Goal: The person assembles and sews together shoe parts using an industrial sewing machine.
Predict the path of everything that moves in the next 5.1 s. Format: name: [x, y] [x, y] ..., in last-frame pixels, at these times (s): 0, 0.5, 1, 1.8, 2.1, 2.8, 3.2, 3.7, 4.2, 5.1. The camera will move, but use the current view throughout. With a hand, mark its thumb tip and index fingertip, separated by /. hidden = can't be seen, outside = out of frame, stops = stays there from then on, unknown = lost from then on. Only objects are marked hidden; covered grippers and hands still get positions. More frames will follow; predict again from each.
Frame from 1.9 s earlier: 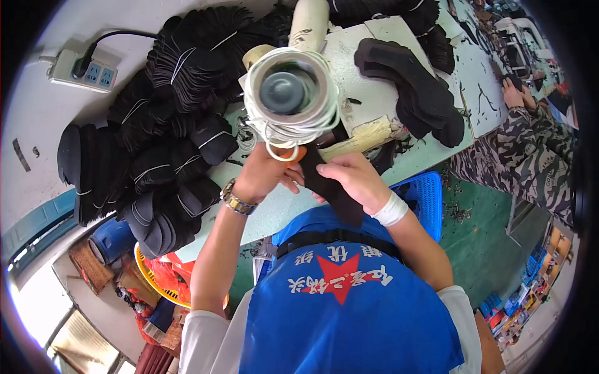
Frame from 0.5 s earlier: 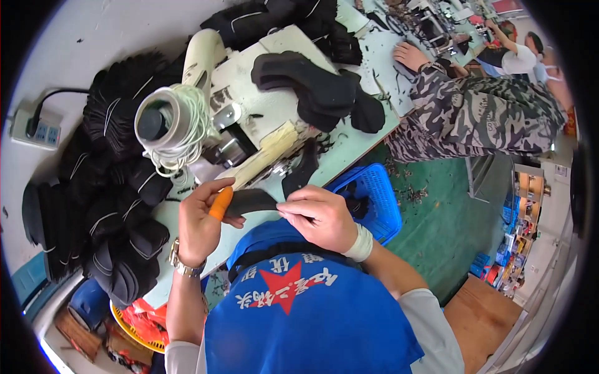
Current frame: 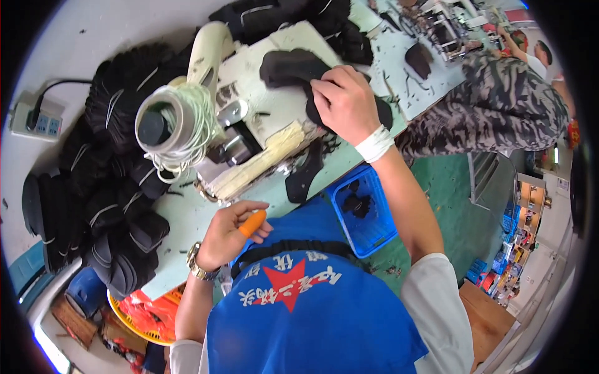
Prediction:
black fabric shoe piece: [301, 67] [316, 76] [316, 76] hidden hidden hidden hidden hidden hidden hidden
stack of black shoe pieces: [309, 79] [309, 79] [309, 79] [310, 96] [312, 101] [339, 183] [327, 244] [361, 233] [429, 243] [314, 287]
black fabric shoe piece: [305, 173] [302, 171] [394, 156] [380, 94] [363, 87] hidden hidden hidden hidden hidden
small stack of black shoe pieces: [382, 112] [382, 112] [382, 112] [382, 112] [360, 92] [420, 164] hidden hidden hidden hidden
left hand: [261, 215]/[267, 208] [261, 223]/[267, 217] [271, 229]/[276, 223] [307, 71]/[308, 77] [307, 96]/[299, 87] [333, 191]/[341, 134] [303, 228]/[314, 212] [361, 237]/[356, 203] [404, 282]/[409, 281] [331, 294]/[312, 264]
right hand: [318, 90]/[317, 83] [304, 186]/[329, 185] [410, 145]/[407, 139] [331, 100]/[331, 88] [359, 103]/[371, 93] [405, 176]/[386, 161] [339, 244]/[337, 254] [357, 244]/[350, 214] [422, 240]/[426, 213] [330, 315]/[312, 275]

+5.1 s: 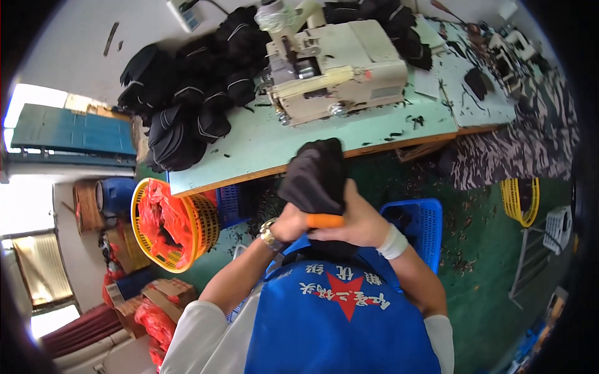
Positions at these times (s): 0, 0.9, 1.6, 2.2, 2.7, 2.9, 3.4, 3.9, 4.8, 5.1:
stack of black shoe pieces: [316, 182] [255, 185] [253, 151] [284, 156] [286, 206] [284, 246] [317, 191] [403, 224] stops
white rubber band: hidden [275, 100] [258, 120] [238, 147] [271, 195] [292, 223] [357, 175] [428, 239] hidden hidden
white rubber band: hidden [241, 33] [241, 33] [241, 33] [241, 33] [241, 33] hidden hidden [244, 32] [223, 48]
left hand: [330, 217]/[328, 184] [200, 185]/[220, 155] [193, 150]/[211, 130] [240, 160]/[226, 129] [229, 249]/[270, 227] [282, 258]/[301, 244] [356, 192]/[362, 187] [354, 204]/[357, 194] [243, 49]/[231, 49] [247, 32]/[225, 40]
right hand: [315, 237]/[321, 176] [271, 96]/[274, 96] [223, 129]/[220, 129] [225, 159]/[263, 168] [314, 164]/[335, 172] [279, 228]/[314, 210] [351, 210]/[378, 195] [425, 235]/[416, 224] [364, 210]/[361, 214] [328, 195]/[329, 197]

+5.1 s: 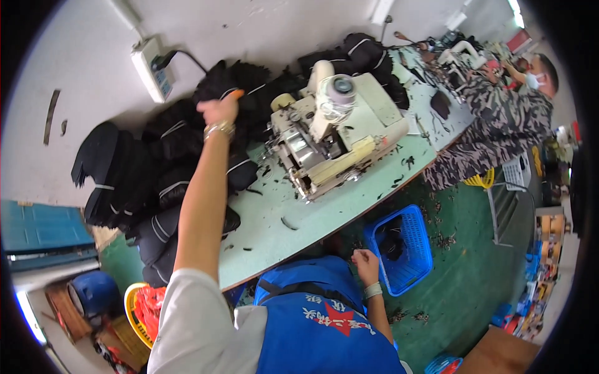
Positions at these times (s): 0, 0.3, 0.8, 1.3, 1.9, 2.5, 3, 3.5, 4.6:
thick bundle of black shoe pieces: [219, 93] [225, 175] [324, 257] [281, 228] [278, 194] [308, 200] [280, 250] [285, 229] [326, 246]
white rubber band: [235, 125] [225, 172] [329, 290] [341, 288] [333, 265] [366, 256] [343, 254] [329, 253] hidden
left hand: [236, 93]/[205, 103] [193, 185]/[238, 169] [299, 252]/[306, 232] [263, 202]/[279, 197] [259, 189]/[272, 179] [292, 204]/[278, 186] [262, 247]/[292, 241] [295, 241]/[259, 215] [250, 259]/[239, 235]
right hand: [355, 251]/[354, 252] [339, 237]/[338, 231] [336, 274]/[341, 270] [338, 276]/[347, 270] [335, 261]/[333, 277] [335, 277]/[326, 279] [350, 259]/[353, 217] [294, 231]/[304, 234] [333, 252]/[322, 241]

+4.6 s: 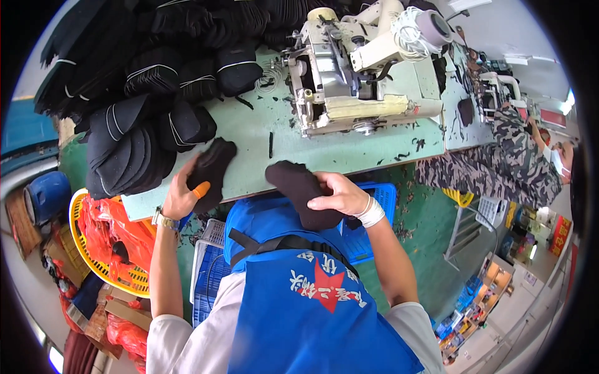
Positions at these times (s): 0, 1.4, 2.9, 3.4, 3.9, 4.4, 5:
thick bundle of black shoe pieces: [304, 194] [327, 145] [381, 115] stops
half stack of dark shoe pieces: [212, 171] [255, 100] stops
black fabric shoe piece: hidden hidden hidden [354, 132] [345, 132] [310, 98] [419, 82]
left hand: [208, 186]/[201, 154] [297, 156]/[301, 148] [332, 99]/[329, 103] [328, 106]/[325, 105] [327, 121]/[321, 119] [313, 82]/[319, 84] [290, 165]/[277, 150]
right hand: [312, 204]/[300, 185] [315, 161]/[317, 150] [365, 100]/[367, 110] [357, 125]/[348, 126] [352, 124]/[350, 133] [345, 101]/[314, 115] [408, 106]/[415, 95]

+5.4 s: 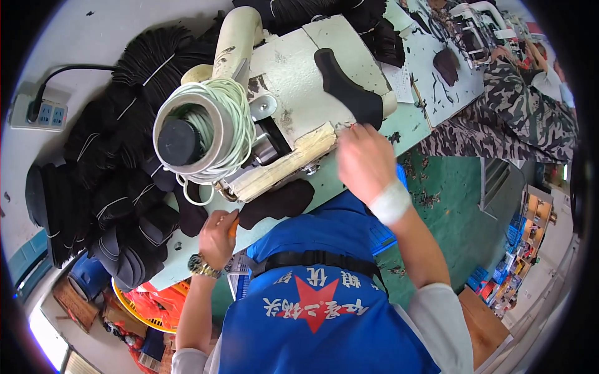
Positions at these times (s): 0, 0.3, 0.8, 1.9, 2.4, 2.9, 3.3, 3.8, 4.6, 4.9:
black fabric shoe piece: [267, 206] [275, 211] [262, 175] [228, 202] [291, 147] [347, 86] [353, 93] stops
black fabric shoe piece: hidden hidden hidden hidden hidden [272, 203] [284, 243] [257, 180] [274, 216] [272, 204]
left hand: [238, 223]/[238, 213] [250, 214]/[258, 204] [213, 170]/[224, 175] [203, 201]/[216, 196] [262, 177]/[267, 191] [251, 217]/[242, 212] [259, 247]/[263, 235] [232, 189]/[244, 186] [243, 184]/[250, 192] [255, 196]/[259, 190]
right hand: [344, 161]/[350, 154] [287, 217]/[288, 215] [259, 168]/[272, 175] [248, 201]/[248, 214] [291, 168]/[311, 185] [359, 118]/[362, 97] [277, 240]/[270, 224] [270, 170]/[274, 168] [275, 200]/[282, 206] [280, 190]/[278, 199]

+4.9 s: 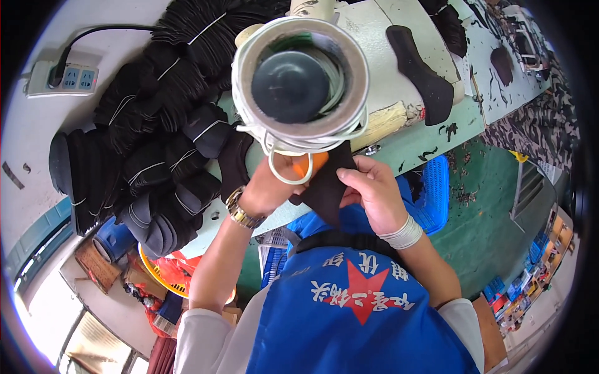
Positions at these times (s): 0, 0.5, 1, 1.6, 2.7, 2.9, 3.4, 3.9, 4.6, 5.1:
black fabric shoe piece: [328, 182] [266, 164] [422, 73] [422, 73] [422, 73] [422, 73] [422, 73] [422, 73] hidden hidden
black fabric shoe piece: hidden hidden hidden [311, 186] [347, 172] [325, 192] [304, 177] [330, 179] [417, 76] [417, 76]
black fabric shoe piece: hidden hidden hidden hidden hidden hidden hidden hidden [315, 181] [330, 175]
left hand: [311, 172]/[315, 165] [263, 146]/[278, 133] [293, 195]/[280, 187] [290, 197]/[286, 193] [308, 152]/[317, 172] [298, 157]/[303, 152] [277, 188]/[285, 183] [311, 162]/[313, 170] [296, 195]/[285, 191] [297, 196]/[295, 189]
right hand: [341, 169]/[337, 177] [312, 159]/[295, 168] [461, 94]/[467, 80] [353, 169]/[359, 162] [361, 166]/[372, 179] [331, 179]/[334, 190] [320, 185]/[316, 196] [331, 152]/[348, 174] [361, 169]/[368, 169] [325, 200]/[332, 198]

